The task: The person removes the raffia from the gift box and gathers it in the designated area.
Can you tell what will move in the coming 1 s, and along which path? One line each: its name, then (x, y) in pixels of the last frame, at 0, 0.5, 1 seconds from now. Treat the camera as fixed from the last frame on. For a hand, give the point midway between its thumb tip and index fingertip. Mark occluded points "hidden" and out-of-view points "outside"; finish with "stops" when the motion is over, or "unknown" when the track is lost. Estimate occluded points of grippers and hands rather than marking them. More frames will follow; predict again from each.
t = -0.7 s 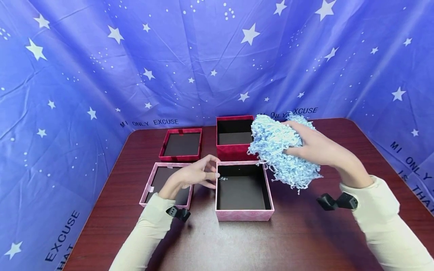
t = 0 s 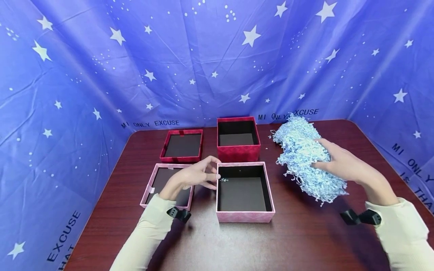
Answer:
clump of light blue raffia: (313, 171) (324, 179) (329, 185)
right hand: (316, 151) (324, 164) (327, 173)

